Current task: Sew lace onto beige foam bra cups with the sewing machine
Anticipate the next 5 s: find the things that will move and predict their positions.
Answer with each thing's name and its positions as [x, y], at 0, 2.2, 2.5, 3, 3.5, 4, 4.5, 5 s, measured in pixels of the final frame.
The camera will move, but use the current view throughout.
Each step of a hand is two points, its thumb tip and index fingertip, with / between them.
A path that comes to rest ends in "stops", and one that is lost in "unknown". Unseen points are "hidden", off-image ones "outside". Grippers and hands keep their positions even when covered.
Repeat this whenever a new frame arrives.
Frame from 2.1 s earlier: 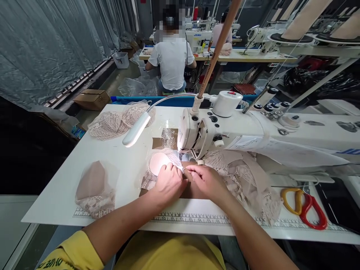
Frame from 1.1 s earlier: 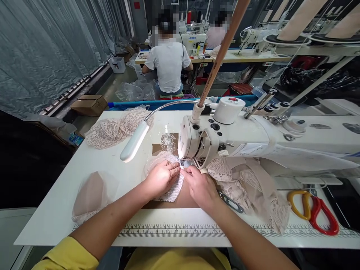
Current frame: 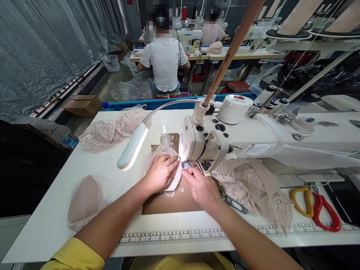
beige foam bra cup with lace: [165, 167] [135, 167] [135, 167] [135, 167] [108, 183] [107, 185] stops
beige foam bra cup with lace: [87, 202] hidden [175, 251] outside [262, 250] [170, 254] outside [175, 264]

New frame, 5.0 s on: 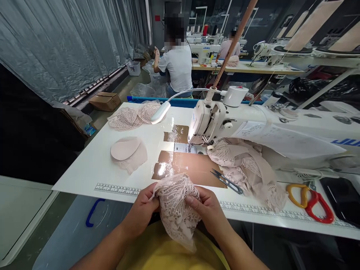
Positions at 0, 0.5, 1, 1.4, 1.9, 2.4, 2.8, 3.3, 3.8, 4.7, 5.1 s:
beige foam bra cup with lace: [177, 206] [176, 197] [174, 196] [182, 199] [185, 200] [181, 199] [182, 196] [183, 194] [154, 149] [175, 153] [173, 151]
left hand: [165, 196]/[169, 190] [173, 211]/[174, 199] [167, 205]/[173, 186] [158, 198]/[162, 192] [156, 192]/[158, 179] [181, 199]/[176, 201] [183, 184]/[176, 193] [184, 179]/[185, 184] [146, 132]/[142, 138] [188, 154]/[187, 159] [190, 155]/[190, 159]
right hand: [189, 195]/[186, 202] [184, 191]/[183, 191] [187, 193]/[184, 189] [196, 192]/[192, 185] [191, 197]/[187, 193] [185, 187]/[185, 192] [186, 180]/[189, 188] [188, 177]/[188, 183] [206, 167]/[203, 166] [196, 163]/[189, 161] [197, 161]/[189, 158]

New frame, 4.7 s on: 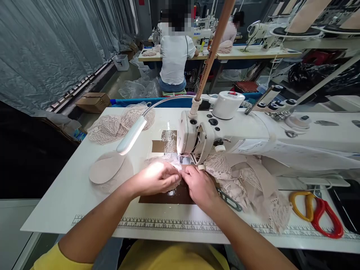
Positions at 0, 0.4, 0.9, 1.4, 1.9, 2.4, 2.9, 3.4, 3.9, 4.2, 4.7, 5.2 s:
beige foam bra cup with lace: [163, 169] [162, 165] [163, 164] [162, 161] [163, 188] [169, 195] [167, 189] [161, 180] stops
left hand: [176, 173]/[176, 179] [180, 171]/[181, 173] [179, 166]/[182, 164] [174, 163]/[178, 158] [163, 186]/[176, 186] [175, 183]/[182, 175] [172, 178]/[182, 165] [172, 185]/[175, 180] [169, 181]/[168, 185] [168, 180]/[166, 184] [169, 188]/[179, 186] [169, 188]/[180, 185]
right hand: [188, 177]/[180, 174] [189, 175]/[181, 170] [191, 174]/[179, 162] [192, 176]/[180, 165] [192, 175]/[182, 171] [190, 176]/[181, 169] [188, 175]/[182, 170] [193, 176]/[183, 172] [190, 184]/[180, 182] [191, 187]/[182, 184] [194, 197]/[181, 188] [193, 196]/[181, 188]

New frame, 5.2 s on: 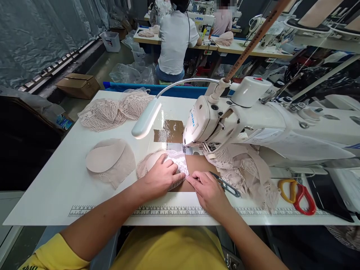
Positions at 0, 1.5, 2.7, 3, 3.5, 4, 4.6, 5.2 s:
beige foam bra cup with lace: [164, 170] [163, 168] [161, 145] [162, 145] [165, 160] [167, 165] [168, 166] [167, 160]
left hand: [173, 177]/[184, 174] [175, 173]/[184, 166] [175, 157]/[185, 153] [173, 154]/[184, 150] [176, 157]/[173, 154] [174, 160]/[174, 158] [181, 163]/[185, 156] [178, 163]/[186, 155]
right hand: [198, 184]/[185, 177] [200, 180]/[187, 176] [194, 163]/[183, 154] [195, 161]/[183, 154] [195, 161]/[185, 155] [196, 161]/[187, 156] [194, 164]/[184, 157] [195, 164]/[184, 157]

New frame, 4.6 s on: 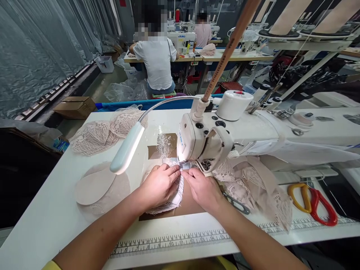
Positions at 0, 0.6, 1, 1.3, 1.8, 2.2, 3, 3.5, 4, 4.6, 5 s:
beige foam bra cup with lace: [165, 186] [163, 179] [162, 174] [162, 171] [162, 168] [161, 167] [163, 168] [161, 169] [159, 170] [159, 168] [158, 167]
left hand: [178, 182]/[182, 172] [175, 181]/[182, 171] [176, 177]/[183, 170] [177, 176]/[183, 170] [177, 174]/[182, 168] [178, 184]/[182, 178] [177, 181]/[177, 180] [179, 185]/[183, 177] [179, 182]/[182, 174] [179, 183]/[182, 181] [178, 181]/[181, 176]

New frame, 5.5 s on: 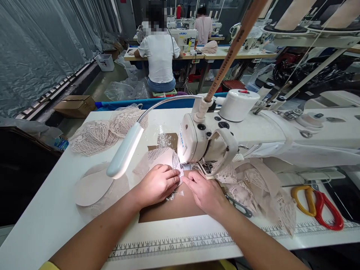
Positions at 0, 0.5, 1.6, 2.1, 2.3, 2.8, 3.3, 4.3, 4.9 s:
beige foam bra cup with lace: [99, 189] [99, 189] [101, 224] [170, 207] [172, 204] [176, 202] [168, 197] [164, 190] [162, 188]
beige foam bra cup with lace: [159, 165] [156, 160] [147, 154] stops
left hand: [178, 184]/[182, 180] [175, 174]/[179, 168] [95, 210]/[94, 208] [166, 180]/[173, 172] [169, 177]/[173, 175] [181, 190]/[185, 181] [177, 184]/[182, 170] [177, 186]/[180, 181] [175, 184]/[184, 179]
right hand: [194, 183]/[181, 177] [192, 179]/[180, 171] [190, 180]/[182, 176] [186, 196]/[187, 202] [186, 192]/[185, 189] [187, 185]/[182, 178] [187, 181]/[182, 173] [194, 182]/[183, 179] [193, 181]/[181, 173]

